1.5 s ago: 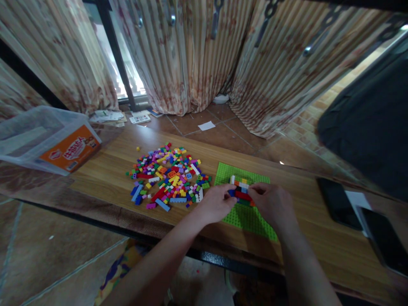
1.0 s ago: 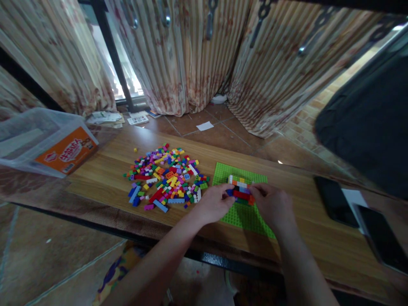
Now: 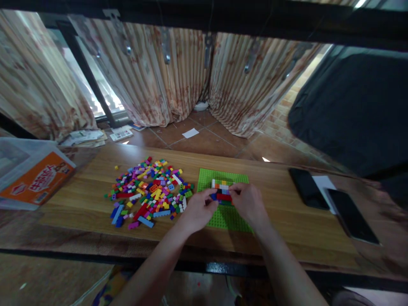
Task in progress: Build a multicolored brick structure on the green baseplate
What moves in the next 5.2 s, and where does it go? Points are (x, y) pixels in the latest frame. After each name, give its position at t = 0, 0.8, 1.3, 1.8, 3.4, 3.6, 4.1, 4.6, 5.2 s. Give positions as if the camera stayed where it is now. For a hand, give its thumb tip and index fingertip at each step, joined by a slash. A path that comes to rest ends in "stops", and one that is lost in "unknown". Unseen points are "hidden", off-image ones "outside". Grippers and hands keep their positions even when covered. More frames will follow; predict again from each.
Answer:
black smartphone: (308, 188) (308, 187) (294, 202) (279, 197) stops
right hand: (233, 191)/(227, 192) (303, 198)/(336, 197) (289, 216)/(325, 210) (270, 199)/(295, 199) (304, 189)/(311, 193) (311, 191)/(307, 196) (310, 193)/(305, 198) (288, 203)/(303, 201) (276, 214)/(305, 202)

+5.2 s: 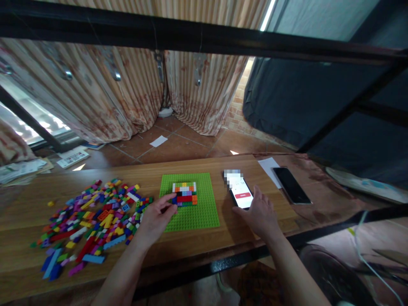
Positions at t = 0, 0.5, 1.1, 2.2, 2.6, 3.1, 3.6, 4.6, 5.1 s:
black smartphone: (238, 189) (239, 188) (254, 180) (256, 183) stops
left hand: (178, 205)/(177, 195) (178, 206)/(178, 195) (178, 206)/(177, 196) (177, 209)/(179, 202) (175, 212)/(177, 208) (177, 215)/(178, 210) (166, 210)/(164, 194) (176, 214)/(170, 190) (185, 223)/(184, 197)
right hand: (235, 205)/(256, 186) (236, 204)/(256, 185) (250, 195)/(272, 180) (198, 209)/(198, 196) (195, 214)/(197, 202) (193, 214)/(196, 202) (202, 202)/(202, 187) (195, 205)/(197, 183) (191, 202)/(188, 191)

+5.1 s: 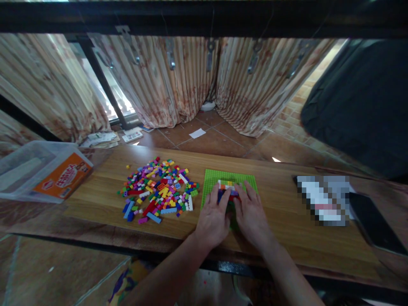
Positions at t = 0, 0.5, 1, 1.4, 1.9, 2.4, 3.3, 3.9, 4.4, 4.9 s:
small green brick: hidden hidden hidden hidden hidden hidden (207, 188) (217, 187) (218, 186) (221, 188)
left hand: (227, 215)/(231, 191) (230, 214)/(232, 191) (231, 219)/(230, 191) (221, 214)/(228, 190) (170, 181)/(173, 168) (175, 179)/(177, 171) (208, 191)/(208, 187) (217, 194)/(219, 190) stops
right hand: (238, 198)/(233, 186) (236, 202)/(231, 189) (235, 203)/(231, 190) (230, 197)/(228, 189) (202, 197)/(193, 192) (195, 197)/(190, 192) (209, 195)/(208, 188) (256, 182)/(258, 180) (250, 187)/(249, 184) (243, 192)/(240, 189)

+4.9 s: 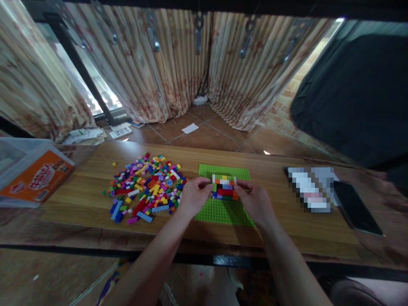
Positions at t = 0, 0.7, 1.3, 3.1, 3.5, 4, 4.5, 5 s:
left hand: (211, 186)/(213, 183) (212, 185)/(214, 187) (213, 186)/(214, 181) (215, 187)/(212, 183) (209, 181)/(208, 179) (147, 160)/(150, 165) (124, 165)/(126, 164) (147, 182)/(156, 177)
right hand: (236, 185)/(233, 183) (235, 186)/(233, 183) (234, 187)/(232, 182) (238, 185)/(238, 179) (244, 178)/(244, 173) (193, 197)/(188, 193) (179, 198)/(177, 193) (177, 197)/(177, 197)

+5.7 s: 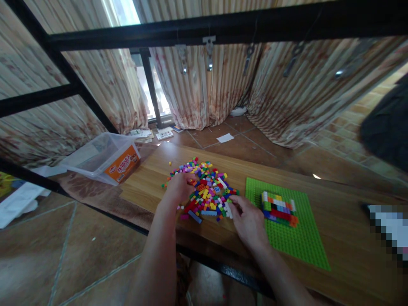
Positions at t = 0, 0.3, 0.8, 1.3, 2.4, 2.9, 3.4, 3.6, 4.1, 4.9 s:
small blue brick: hidden hidden hidden hidden hidden (228, 187) (230, 187) (250, 187) (260, 193) (245, 198)
left hand: (192, 189)/(197, 183) (193, 181)/(196, 183) (197, 178)/(202, 182) (205, 184)/(211, 185) (203, 180)/(207, 181) (202, 179)/(204, 176) (204, 178)/(206, 176) (209, 178)/(212, 176) (261, 196)/(261, 198) (238, 194)/(239, 200)
right hand: (231, 204)/(227, 199) (232, 204)/(226, 199) (234, 201)/(226, 197) (235, 202)/(230, 197) (236, 205)/(228, 204) (230, 190)/(227, 187) (232, 190)/(228, 188) (250, 187)/(247, 183) (262, 195)/(261, 191) (247, 199)/(244, 200)

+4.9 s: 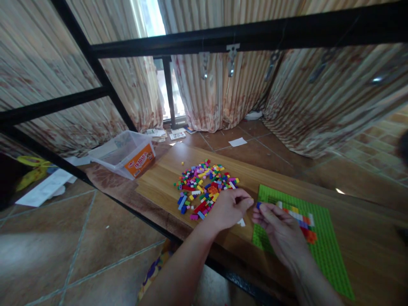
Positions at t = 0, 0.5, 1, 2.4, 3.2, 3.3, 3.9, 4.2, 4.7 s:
small blue brick: (259, 205) (258, 208) (263, 207) (267, 206) (265, 207) (265, 207) (270, 209) (279, 212) (265, 203)
small blue brick: hidden hidden hidden hidden (224, 178) (225, 177) (227, 177) (240, 179) (261, 202)
left hand: (251, 200)/(252, 206) (223, 190)/(226, 195) (205, 176)/(208, 180) (202, 185)/(209, 187) (223, 180)/(224, 174) (226, 179)/(224, 176) (224, 178)/(223, 176) (239, 183)/(240, 182) (265, 205)/(263, 203)
right hand: (261, 206)/(257, 207) (259, 207)/(259, 205) (264, 206)/(262, 201) (269, 206)/(265, 201) (266, 206)/(264, 202) (267, 207)/(263, 202) (273, 208)/(268, 203) (283, 202)/(275, 207) (264, 201)/(261, 208)

